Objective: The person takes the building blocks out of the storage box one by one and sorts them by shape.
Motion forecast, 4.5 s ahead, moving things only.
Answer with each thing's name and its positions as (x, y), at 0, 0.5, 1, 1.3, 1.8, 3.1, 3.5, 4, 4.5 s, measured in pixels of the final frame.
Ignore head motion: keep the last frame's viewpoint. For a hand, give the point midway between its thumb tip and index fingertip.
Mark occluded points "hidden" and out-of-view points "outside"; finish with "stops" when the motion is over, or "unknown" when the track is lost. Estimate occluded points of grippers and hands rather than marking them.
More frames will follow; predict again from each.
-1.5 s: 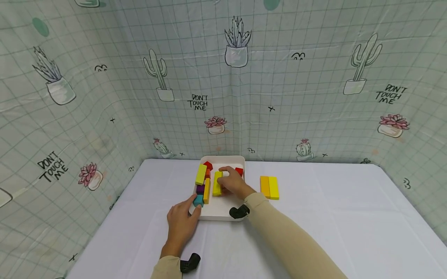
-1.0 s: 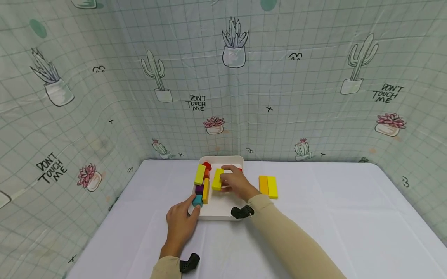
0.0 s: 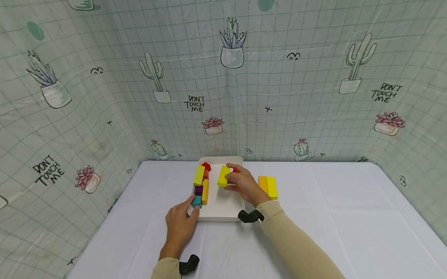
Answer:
bright yellow rectangular block: (224, 176) (230, 178) (242, 179) (245, 181) (255, 182) (275, 182) (277, 183) (281, 186) (281, 187)
right hand: (228, 170) (235, 170) (246, 171) (250, 173) (259, 174) (280, 174) (282, 176) (285, 179) (284, 180)

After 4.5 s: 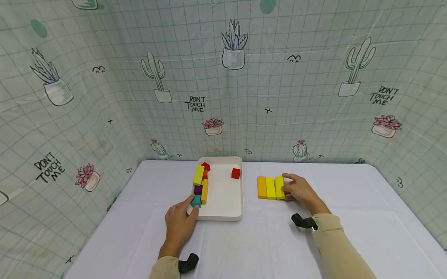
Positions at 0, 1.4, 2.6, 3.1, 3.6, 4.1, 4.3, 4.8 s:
right hand: (283, 181) (283, 186) (253, 174) (230, 176) (221, 175) (215, 175) (212, 174) (207, 173)

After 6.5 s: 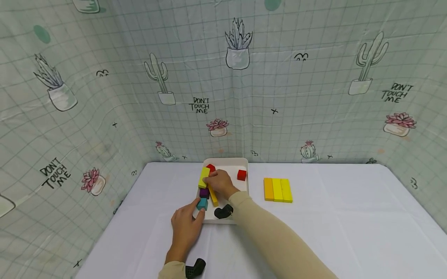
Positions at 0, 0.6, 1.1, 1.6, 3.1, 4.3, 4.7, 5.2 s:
pale lemon-yellow rectangular block: (204, 177) (208, 174) (211, 174) (217, 173) (237, 181) (259, 187) (268, 186) (281, 183)
right hand: (210, 179) (214, 173) (217, 170) (223, 168) (243, 175) (264, 180) (273, 178) (286, 175)

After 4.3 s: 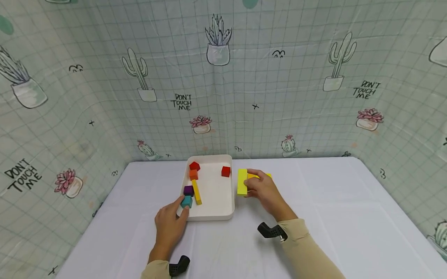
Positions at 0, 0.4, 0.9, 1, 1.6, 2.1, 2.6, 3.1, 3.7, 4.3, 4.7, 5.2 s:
pale lemon-yellow rectangular block: (242, 182) (251, 180) (264, 177) (268, 177) (277, 179) (279, 182) (279, 184) stops
right hand: (247, 175) (256, 173) (268, 170) (272, 169) (280, 172) (282, 177) (281, 179) (280, 181) (281, 181) (283, 175) (278, 171) (270, 173)

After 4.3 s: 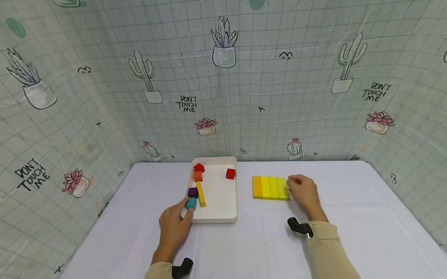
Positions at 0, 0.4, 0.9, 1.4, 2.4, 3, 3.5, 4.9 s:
right hand: (288, 179) (284, 174) (275, 176) (254, 183) (227, 178) (213, 180) (208, 184) (203, 191)

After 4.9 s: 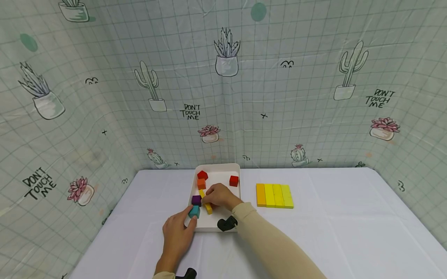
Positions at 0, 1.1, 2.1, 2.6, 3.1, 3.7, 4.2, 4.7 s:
golden-yellow rectangular block: (206, 202) (207, 202) (214, 192) (221, 192) (234, 190) (251, 191) (263, 192) (275, 187)
right hand: (206, 198) (211, 193) (218, 182) (224, 183) (237, 182) (255, 182) (267, 183) (279, 179)

